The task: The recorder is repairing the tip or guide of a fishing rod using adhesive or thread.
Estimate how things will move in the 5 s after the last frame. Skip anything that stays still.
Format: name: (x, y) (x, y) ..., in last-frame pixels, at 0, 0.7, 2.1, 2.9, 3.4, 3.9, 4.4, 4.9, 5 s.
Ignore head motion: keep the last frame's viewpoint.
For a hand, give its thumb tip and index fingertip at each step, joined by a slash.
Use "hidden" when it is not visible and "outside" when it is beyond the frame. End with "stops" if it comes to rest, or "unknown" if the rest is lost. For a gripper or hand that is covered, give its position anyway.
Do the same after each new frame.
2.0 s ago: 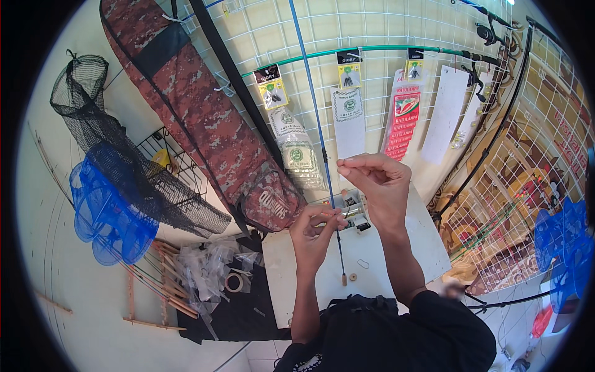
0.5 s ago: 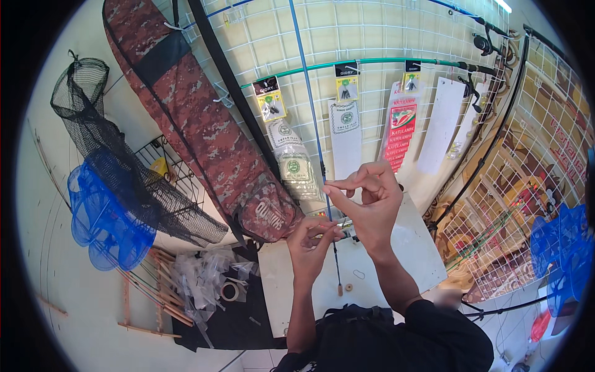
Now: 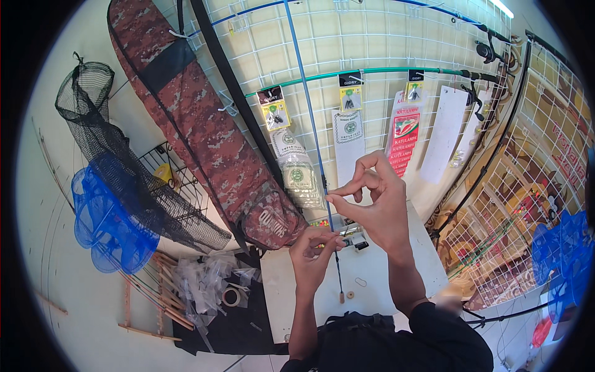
thin blue fishing rod with wooden butt: (324, 179) (327, 177) (326, 176) (321, 167) (391, 189) (419, 215) (439, 201) (445, 205) (446, 203)
left hand: (335, 239)/(330, 233) (337, 239)/(333, 233) (334, 237)/(329, 232) (312, 247)/(310, 229) (312, 278)/(320, 261) (333, 284)/(341, 270) (353, 269)/(357, 252) (429, 231)/(426, 215) (428, 230)/(425, 218)
right hand: (334, 198)/(358, 177) (337, 194)/(357, 183) (339, 188)/(339, 184) (443, 177)/(443, 165) (418, 213)/(421, 203) (435, 209)/(432, 211) (435, 209)/(433, 211) (443, 221)/(440, 221) (445, 220)/(442, 219)

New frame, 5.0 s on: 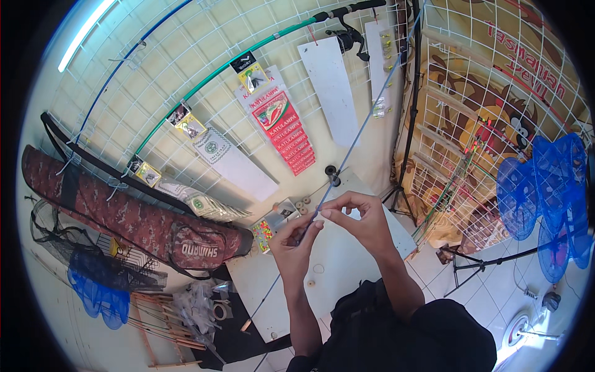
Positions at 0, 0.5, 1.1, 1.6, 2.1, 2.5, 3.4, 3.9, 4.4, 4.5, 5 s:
thin blue fishing rod with wooden butt: (331, 186) (326, 178) (327, 172) (329, 171) (338, 176) (339, 175) (336, 175) (335, 175) stops
left hand: (319, 224)/(311, 210) (311, 213)/(311, 207) (310, 210)/(312, 207) (311, 208)/(314, 205) (318, 212)/(321, 207) (320, 211)/(322, 206) (318, 211)/(319, 206) (316, 211)/(317, 206) (311, 208)/(316, 206) unknown
right hand: (327, 212)/(327, 209) (328, 194)/(329, 186) (333, 188)/(336, 177) (335, 181)/(356, 175) (343, 181)/(365, 172) (346, 179)/(370, 172) (345, 178)/(369, 173) (345, 178)/(368, 168) (341, 176)/(360, 169) stops

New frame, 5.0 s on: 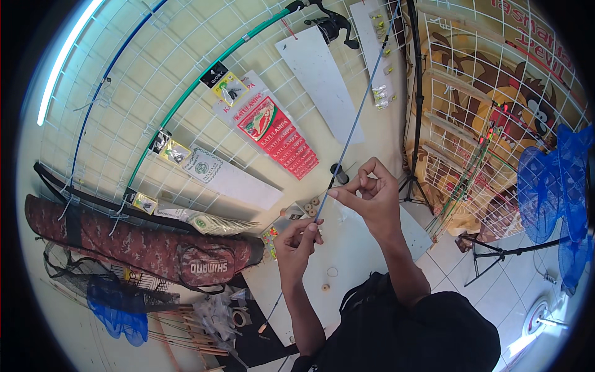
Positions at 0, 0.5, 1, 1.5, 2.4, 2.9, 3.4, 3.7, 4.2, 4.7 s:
thin blue fishing rod with wooden butt: (331, 183) (333, 182) (333, 183) (340, 186) (346, 206) (339, 218) (322, 239) (320, 247) (319, 255) (318, 266)
left hand: (314, 224)/(318, 220) (316, 224)/(321, 220) (317, 225)/(321, 220) (321, 225)/(325, 222) (317, 268)/(313, 259) (297, 296)/(294, 290) (272, 313)/(270, 307) (272, 314)/(270, 310) (285, 286)/(280, 276) (357, 216)/(355, 203)
right hand: (335, 191)/(362, 181) (337, 190)/(347, 180) (339, 190)/(342, 185) (348, 189)/(350, 185) (386, 125)/(388, 127) (393, 128)/(395, 128) (362, 177)/(364, 178) (353, 200)/(354, 202) (348, 215)/(350, 217) (345, 230)/(345, 228)

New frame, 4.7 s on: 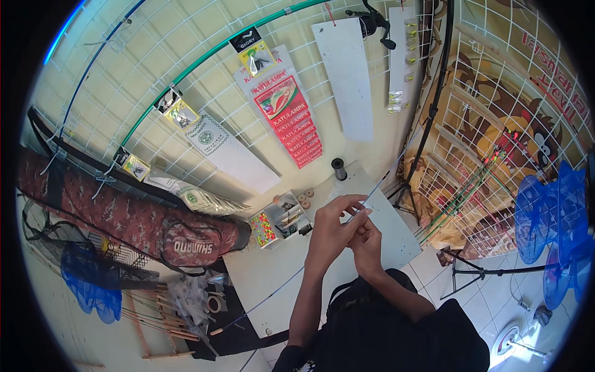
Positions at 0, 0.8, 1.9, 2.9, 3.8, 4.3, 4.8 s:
thin blue fishing rod with wooden butt: (316, 258) (325, 240) stops
right hand: (348, 224)/(347, 222) (380, 189)/(385, 183) (381, 185)/(391, 184) (382, 188)/(388, 181) (384, 189)/(385, 186) (392, 184)/(393, 182) (378, 191)/(367, 183)

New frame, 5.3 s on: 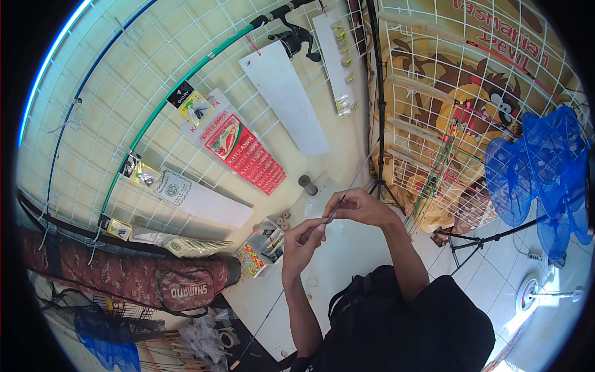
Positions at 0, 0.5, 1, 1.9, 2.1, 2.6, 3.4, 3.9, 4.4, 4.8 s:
left hand: (323, 226)/(328, 218) (320, 217)/(318, 213) (320, 216)/(319, 217) (314, 216)/(312, 216) (317, 217)/(316, 215) (323, 222)/(323, 218) stops
right hand: (333, 216)/(325, 214) (342, 201)/(338, 199) (351, 196)/(349, 191) (359, 197)/(355, 193) (345, 207)/(339, 212) (328, 208)/(318, 207) (342, 200)/(344, 189) (341, 202)/(341, 196) (342, 205)/(347, 196) (340, 207)/(361, 198)

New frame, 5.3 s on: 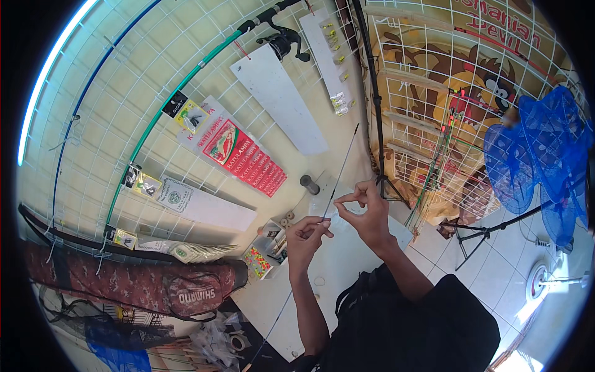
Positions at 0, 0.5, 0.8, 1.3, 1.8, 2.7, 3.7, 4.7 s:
right hand: (340, 205)/(355, 194) (341, 201)/(352, 189) (340, 204)/(339, 187) (343, 202)/(343, 195) (352, 186)/(351, 179) (343, 201)/(341, 197) (349, 200)/(347, 194) (354, 206)/(353, 201)

